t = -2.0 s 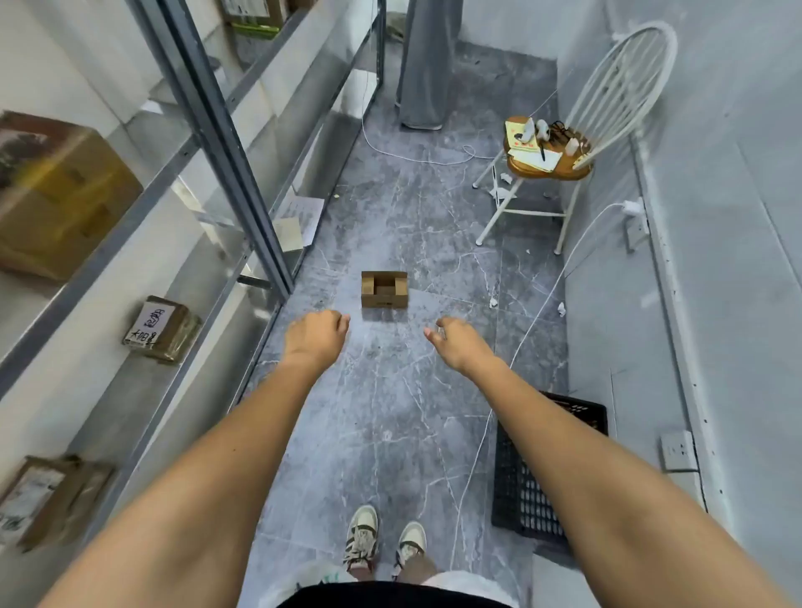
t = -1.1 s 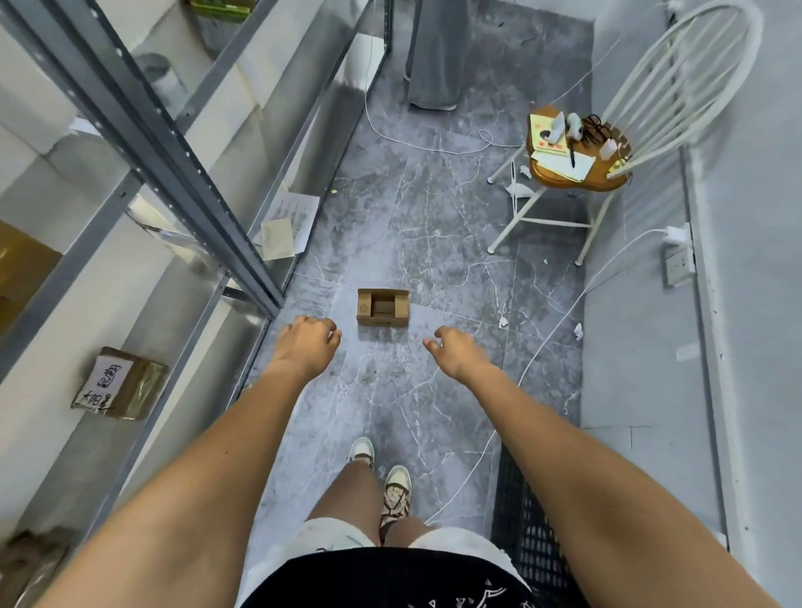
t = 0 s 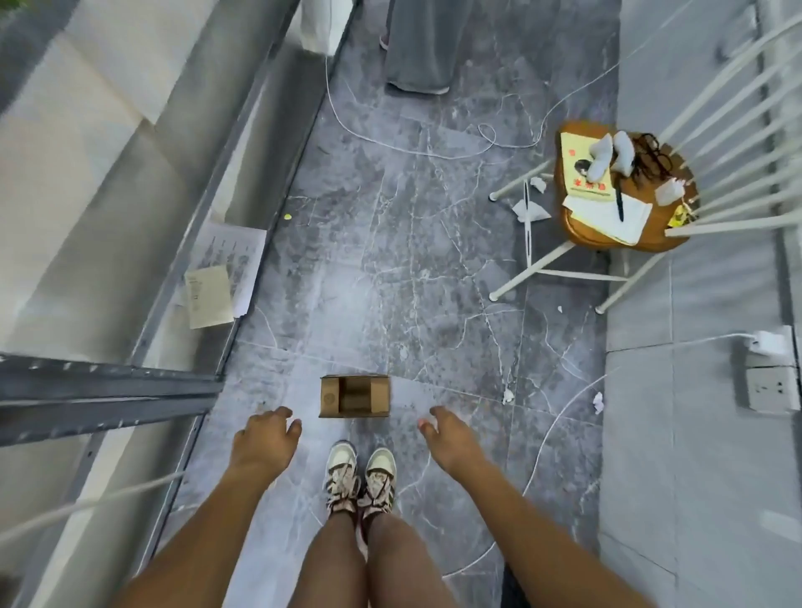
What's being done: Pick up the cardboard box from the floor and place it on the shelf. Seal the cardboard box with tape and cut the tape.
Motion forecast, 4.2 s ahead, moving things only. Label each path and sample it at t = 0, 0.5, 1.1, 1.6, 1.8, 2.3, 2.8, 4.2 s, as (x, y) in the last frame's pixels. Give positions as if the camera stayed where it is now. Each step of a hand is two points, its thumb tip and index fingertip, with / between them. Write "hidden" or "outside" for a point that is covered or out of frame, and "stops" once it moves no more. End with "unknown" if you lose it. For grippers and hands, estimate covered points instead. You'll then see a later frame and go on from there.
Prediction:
small brown cardboard box: (355, 396) (355, 396) (360, 399) (396, 380) (396, 305) outside outside outside
left hand: (296, 416)/(288, 409) (313, 374)/(313, 383) (333, 390)/(335, 392) (360, 346)/(354, 349) (342, 266)/(338, 275) outside outside outside
right hand: (421, 418)/(431, 409) (401, 384)/(401, 388) (393, 385)/(391, 390) (443, 365)/(436, 378) (464, 302)/(446, 316) outside/(425, 28) outside outside

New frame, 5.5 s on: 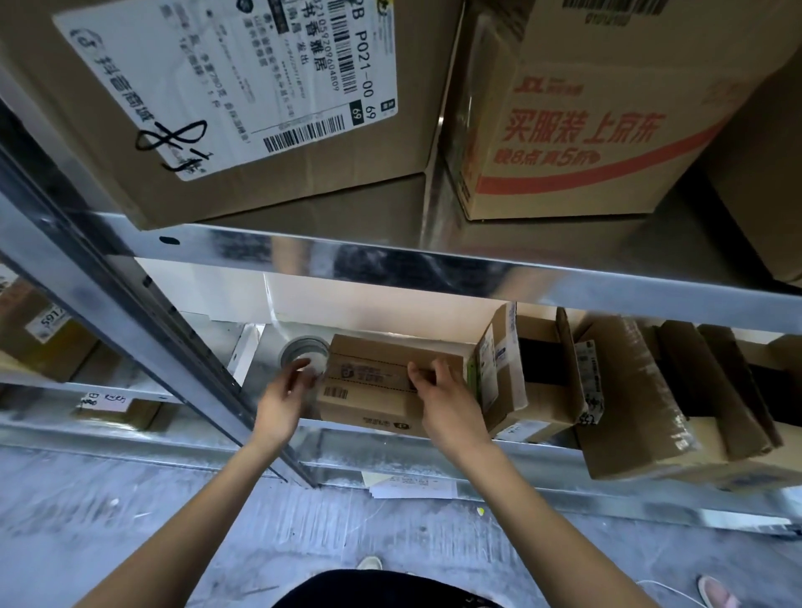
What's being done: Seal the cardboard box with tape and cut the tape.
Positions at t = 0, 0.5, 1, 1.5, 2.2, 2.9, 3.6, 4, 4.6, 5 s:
roll of clear tape: (305, 357) (289, 349) (404, 376) (391, 368) (388, 375) (390, 373) (398, 377) (403, 375) (410, 373) (413, 371)
left hand: (312, 375)/(306, 361) (301, 348)/(297, 343) (408, 387)/(393, 350) (395, 374)/(399, 338) (393, 381)/(384, 338) (396, 380)/(392, 338) (403, 385)/(395, 342) (413, 387)/(400, 343) (416, 386)/(407, 338) (419, 380)/(412, 336)
right hand: (428, 397)/(411, 356) (426, 392)/(410, 355) (427, 381)/(411, 359) (387, 348)/(392, 322) (392, 328)/(390, 331) (391, 327)/(395, 332) (401, 329)/(398, 330) (410, 332)/(415, 324) (423, 340)/(419, 326) (429, 339)/(422, 329)

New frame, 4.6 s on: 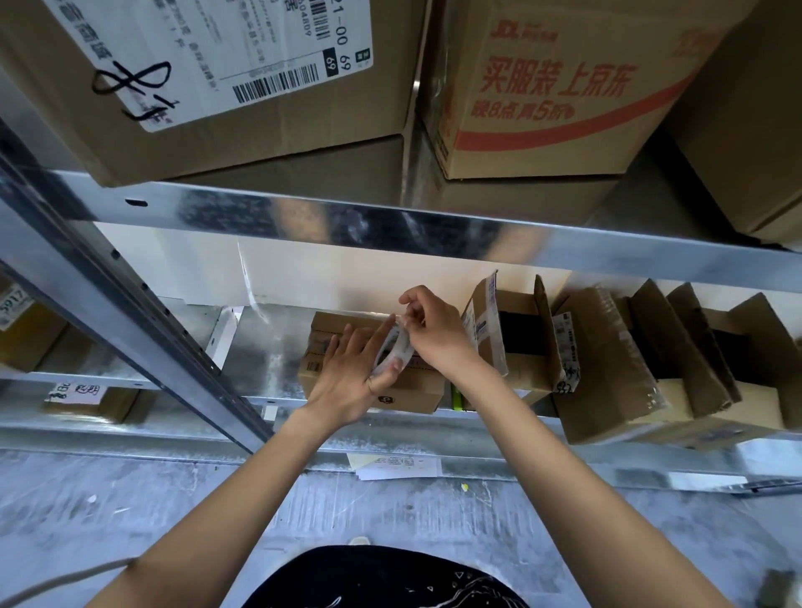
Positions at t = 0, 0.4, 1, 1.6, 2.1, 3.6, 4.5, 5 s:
roll of clear tape: (393, 347) (396, 345) (393, 348) (390, 349) (389, 346) (386, 346) (373, 345) (340, 330)
open cardboard box with white shipping label: (518, 343) (518, 343) (518, 343) (518, 343) (518, 343) (518, 343) (518, 343) (537, 345)
left hand: (399, 358)/(389, 313) (402, 352)/(394, 311) (385, 358)/(398, 319) (404, 359)/(402, 323) (401, 353)/(401, 320) (397, 351)/(402, 319) (339, 348)/(347, 330) (304, 335)/(317, 314)
right hand: (405, 314)/(400, 301) (411, 313)/(404, 304) (407, 334)/(404, 309) (409, 337)/(408, 312) (406, 335)/(403, 315) (409, 329)/(405, 326) (417, 347)/(421, 353) (450, 364)/(450, 362)

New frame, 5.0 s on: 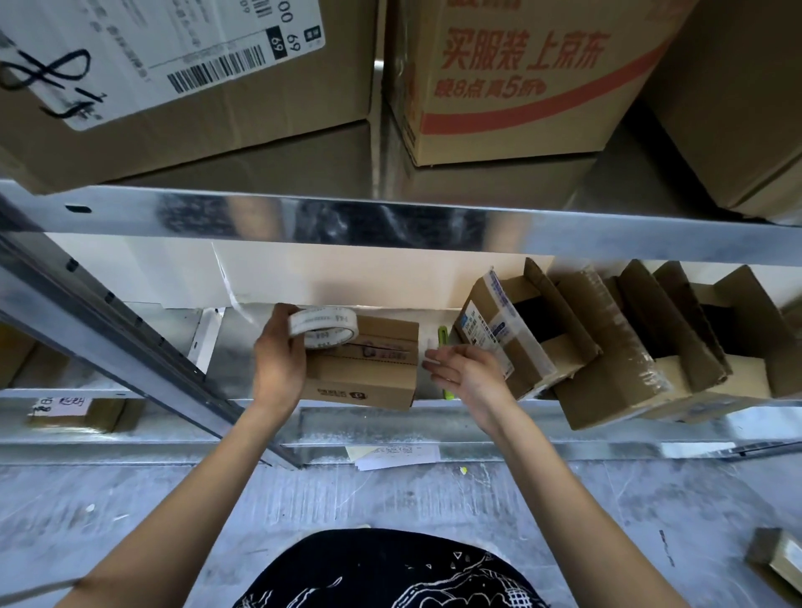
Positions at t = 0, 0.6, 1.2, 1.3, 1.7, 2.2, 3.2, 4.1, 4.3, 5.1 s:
small brown cardboard box: (358, 361) (332, 354) stops
roll of clear tape: (323, 327) (357, 333) (329, 317) (329, 316) (331, 317) (341, 322) (357, 334) (357, 346) (353, 344) (379, 375)
left hand: (286, 334)/(299, 312) (325, 331)/(338, 313) (310, 303)/(326, 309) (308, 300)/(326, 310) (308, 305)/(325, 309) (319, 312)/(331, 310) (350, 332)/(365, 338) (375, 345)/(376, 320) (376, 346)/(369, 317) (395, 410)/(374, 339)
right hand: (438, 355)/(437, 353) (417, 349)/(423, 353) (388, 351)/(389, 357) (383, 345)/(387, 354) (385, 349)/(397, 361) (397, 352)/(404, 358) (381, 306)/(375, 312) (372, 320)/(362, 317) (365, 325)/(359, 321) (382, 349)/(379, 342)

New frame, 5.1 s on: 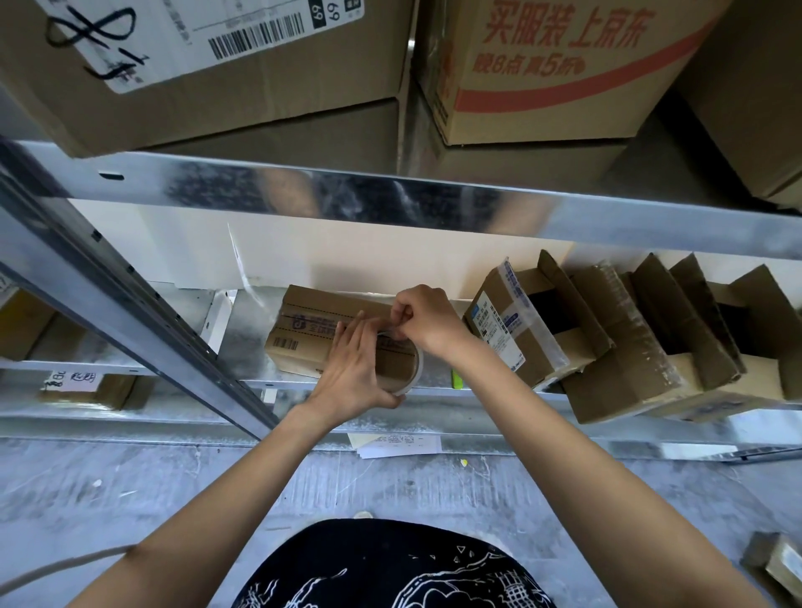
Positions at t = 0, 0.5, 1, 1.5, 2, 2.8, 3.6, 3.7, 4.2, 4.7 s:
roll of clear tape: (391, 361) (390, 361) (391, 360) (389, 361) (389, 362) (390, 362) (391, 365) (391, 365) (386, 353) (384, 342)
left hand: (405, 396)/(386, 325) (404, 395)/(386, 322) (404, 395)/(386, 321) (403, 396)/(387, 324) (404, 396)/(387, 322) (401, 396)/(384, 320) (402, 401)/(387, 325) (401, 400)/(387, 326) (407, 388)/(383, 318) (401, 365)/(394, 313)
right hand: (395, 335)/(392, 328) (392, 337)/(392, 320) (392, 336)/(394, 322) (396, 334)/(396, 318) (394, 334)/(392, 317) (392, 335)/(392, 312) (402, 333)/(394, 317) (404, 333)/(395, 323) (409, 328)/(396, 315) (402, 312)/(398, 313)

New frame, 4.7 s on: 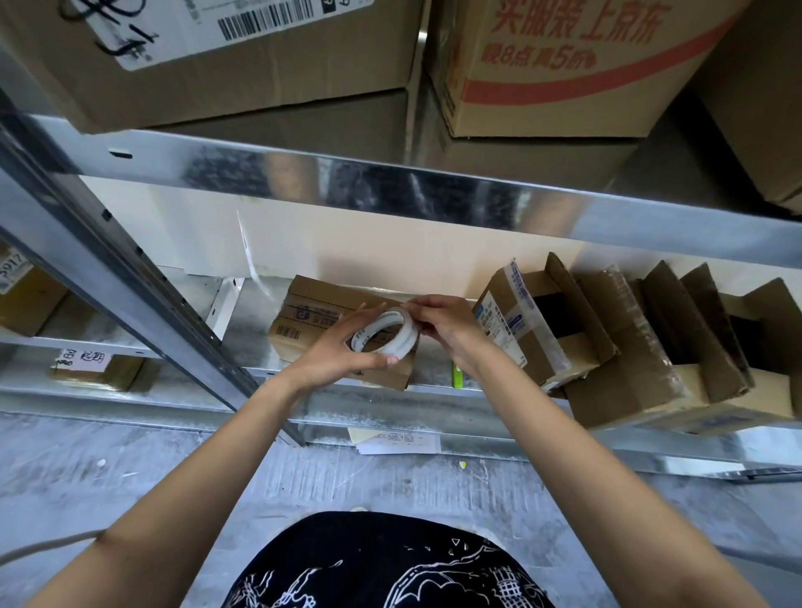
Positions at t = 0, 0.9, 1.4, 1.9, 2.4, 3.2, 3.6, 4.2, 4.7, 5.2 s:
roll of clear tape: (385, 336) (387, 330) (386, 325) (380, 321) (377, 317) (385, 315) stops
left hand: (400, 360)/(396, 307) (396, 332)/(400, 313) (400, 345)/(392, 310) (355, 324)/(356, 298) (342, 315)/(352, 305) (348, 305)/(361, 296) (355, 307)/(366, 301) (350, 307)/(362, 298) stops
right hand: (404, 308)/(401, 308) (419, 291)/(405, 303) (421, 303)/(411, 307) (429, 304)/(426, 315) (439, 321)/(451, 325) (432, 340)/(437, 339) (428, 347)/(428, 343) (413, 339)/(418, 354) (414, 360)/(417, 363) (423, 331)/(401, 334)

